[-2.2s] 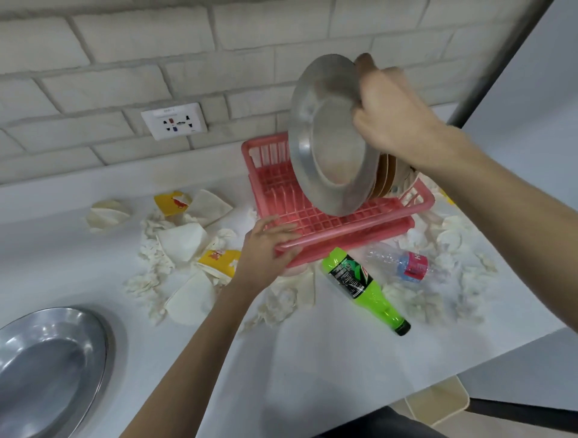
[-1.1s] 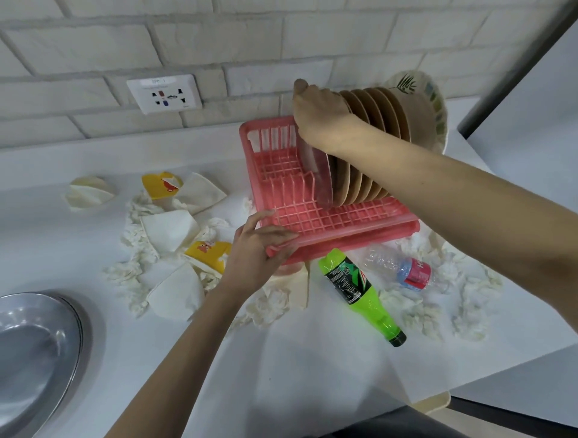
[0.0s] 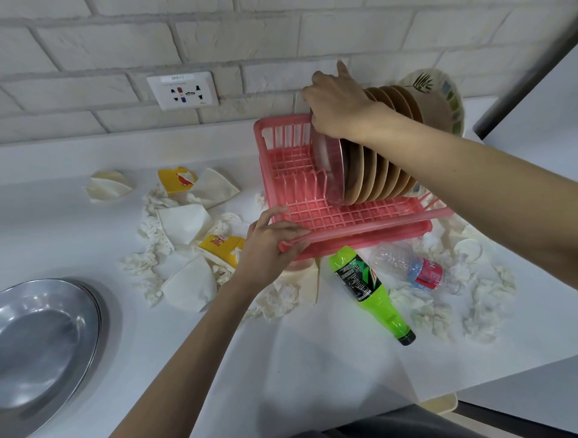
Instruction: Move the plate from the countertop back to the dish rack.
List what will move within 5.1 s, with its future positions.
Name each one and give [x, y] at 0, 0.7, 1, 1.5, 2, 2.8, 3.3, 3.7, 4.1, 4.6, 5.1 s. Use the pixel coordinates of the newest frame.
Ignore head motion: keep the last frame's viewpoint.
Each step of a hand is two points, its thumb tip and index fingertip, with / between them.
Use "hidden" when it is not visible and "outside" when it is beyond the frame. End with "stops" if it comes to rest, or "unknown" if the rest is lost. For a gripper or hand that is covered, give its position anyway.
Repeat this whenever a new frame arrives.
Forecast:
round steel plate: [329, 152] [338, 162] [340, 160] [340, 160] [340, 160] [328, 172] stops
round steel plate: [36, 357] [36, 357] [36, 357] [36, 357] [36, 357] [36, 357] [36, 357] [35, 352] [6, 334] [121, 275] [254, 212]
left hand: [308, 237]/[309, 227] [308, 237]/[308, 227] [307, 238]/[308, 227] [307, 239]/[308, 227] [308, 236]/[308, 221] [125, 299]/[135, 286] outside outside outside [45, 250]/[52, 233] [191, 209]/[193, 203]
right hand: [325, 103]/[316, 104] [361, 141]/[342, 129] [363, 159]/[344, 130] [355, 165]/[344, 123] [347, 166]/[343, 122] [192, 301]/[180, 294] [102, 366]/[103, 358] [93, 360]/[98, 358] [99, 339]/[102, 337] [166, 285]/[165, 257] [288, 212]/[285, 146]

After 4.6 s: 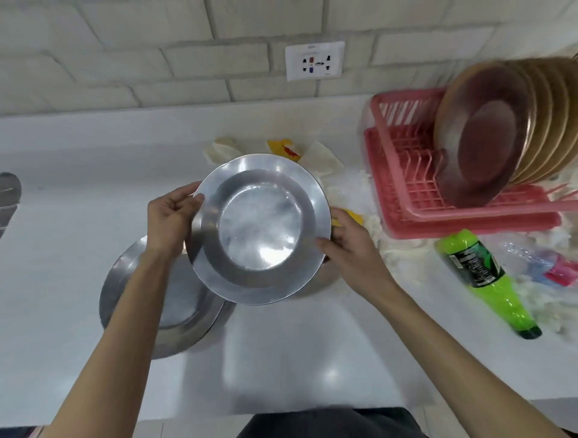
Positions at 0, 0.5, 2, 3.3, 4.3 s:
round steel plate: [259, 228] [384, 183] [448, 125] [451, 139] [457, 145]
left hand: [201, 199]/[205, 185] [323, 175]/[322, 170] [424, 210]/[415, 190] [428, 209]/[416, 193] [501, 141]/[482, 93]
right hand: [316, 240]/[312, 215] [459, 179]/[469, 109] [483, 89]/[483, 24] [493, 102]/[492, 48] [498, 100]/[507, 70]

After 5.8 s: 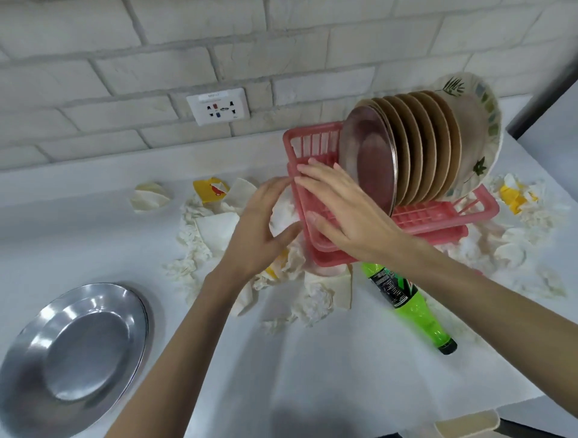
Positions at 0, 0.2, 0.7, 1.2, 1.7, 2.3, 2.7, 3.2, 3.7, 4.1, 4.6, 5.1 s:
round steel plate: [77, 359] [77, 359] [77, 359] [81, 356] [75, 353] [135, 313] [224, 266] [347, 147] [353, 136] [352, 165] [346, 175] [353, 173]
left hand: [303, 220]/[292, 179] [232, 260]/[226, 229] [65, 349]/[63, 336] [30, 356]/[17, 341] outside [59, 302]/[64, 318] [172, 267]/[174, 282] [294, 218]/[285, 196] [329, 244]/[327, 229] stops
right hand: [309, 209]/[300, 177] [254, 249]/[245, 221] [146, 334]/[146, 327] [135, 338]/[138, 332] [145, 340]/[138, 331] [177, 287]/[163, 250] [247, 228]/[235, 185] [398, 65]/[384, 66] [374, 63]/[371, 50] [357, 102]/[353, 109] [340, 130]/[339, 133] [357, 131]/[357, 107]

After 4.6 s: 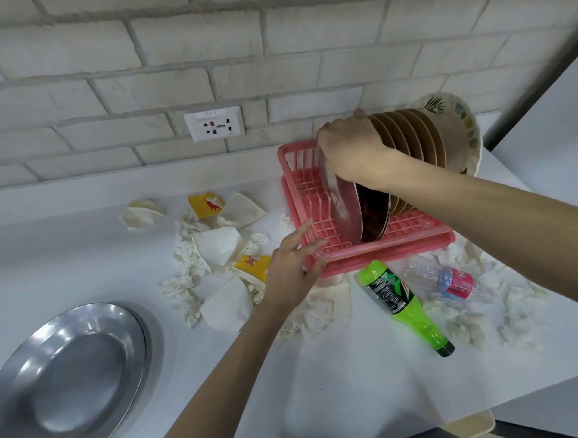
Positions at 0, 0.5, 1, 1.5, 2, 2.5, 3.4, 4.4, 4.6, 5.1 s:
round steel plate: [70, 378] [70, 378] [70, 378] [70, 378] [70, 378] [88, 379] [54, 382] [268, 246] [307, 221] [367, 154]
left hand: [329, 253]/[326, 240] [330, 254]/[327, 241] [331, 254]/[329, 241] [298, 259]/[299, 239] [137, 341]/[147, 327] [39, 392]/[0, 384] outside [223, 303]/[200, 263] [269, 283]/[244, 240] [333, 258]/[319, 223]
right hand: [334, 145]/[334, 148] [350, 146]/[349, 124] [350, 154]/[350, 135] [327, 177]/[319, 162] [215, 314]/[201, 309] [148, 391]/[118, 361] [140, 400]/[124, 356] [310, 266]/[317, 206] [354, 227]/[366, 163] [415, 154]/[409, 77]

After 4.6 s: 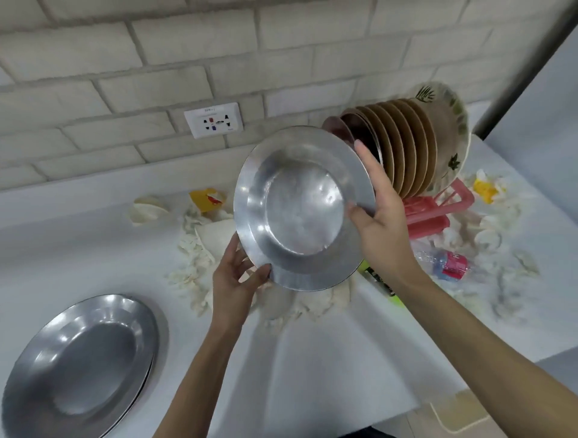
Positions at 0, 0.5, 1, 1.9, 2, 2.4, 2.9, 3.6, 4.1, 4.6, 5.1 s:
round steel plate: [304, 209] [362, 141] [326, 169] [334, 178] stops
round steel plate: [83, 367] [83, 367] [83, 367] [83, 367] [83, 367] [83, 367] [83, 367] [95, 365] [77, 364] [70, 330] [174, 266]
left hand: [270, 268]/[246, 227] [331, 243]/[316, 211] [325, 247]/[326, 229] [326, 245]/[327, 228] [327, 245]/[327, 229] [313, 244]/[304, 210] [203, 299]/[204, 280] [48, 387]/[18, 374] [13, 381]/outside outside [112, 285]/[104, 266]
right hand: [348, 207]/[357, 147] [402, 136]/[392, 64] [339, 155]/[319, 106] [338, 152]/[331, 120] [337, 154]/[331, 119] [326, 159]/[319, 123] [232, 280]/[205, 266] [165, 364]/[138, 342] [164, 358]/[141, 332] [160, 322]/[156, 290] [225, 265]/[214, 246]

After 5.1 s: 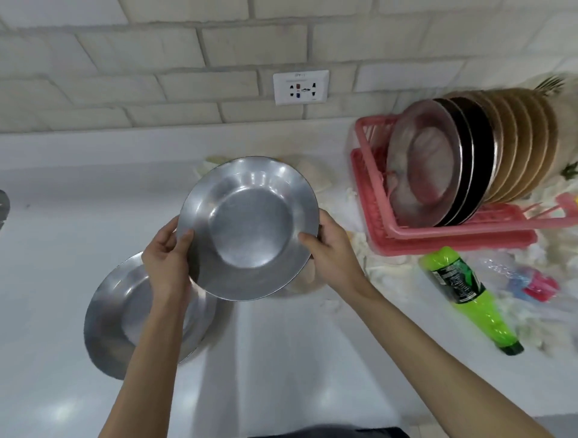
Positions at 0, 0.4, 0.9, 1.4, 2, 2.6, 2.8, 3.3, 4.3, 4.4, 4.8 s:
round steel plate: [249, 228] [343, 202] [453, 110] [419, 139] [406, 171] stops
left hand: [191, 234]/[186, 215] [295, 231]/[291, 210] [385, 225]/[384, 197] [399, 236]/[393, 204] [389, 239]/[390, 206] [386, 239]/[390, 205] [385, 238]/[390, 205] [382, 238]/[388, 204] [238, 289]/[250, 282] [213, 305]/[226, 298] [119, 326]/[123, 310]
right hand: [302, 236]/[295, 215] [401, 180]/[389, 156] [529, 72]/[522, 54] [439, 111]/[448, 110] [423, 123]/[430, 99] [427, 147]/[425, 100] [427, 145]/[425, 99] [420, 145]/[425, 102] [286, 273]/[295, 285] [270, 293]/[280, 305] [227, 312]/[223, 308]

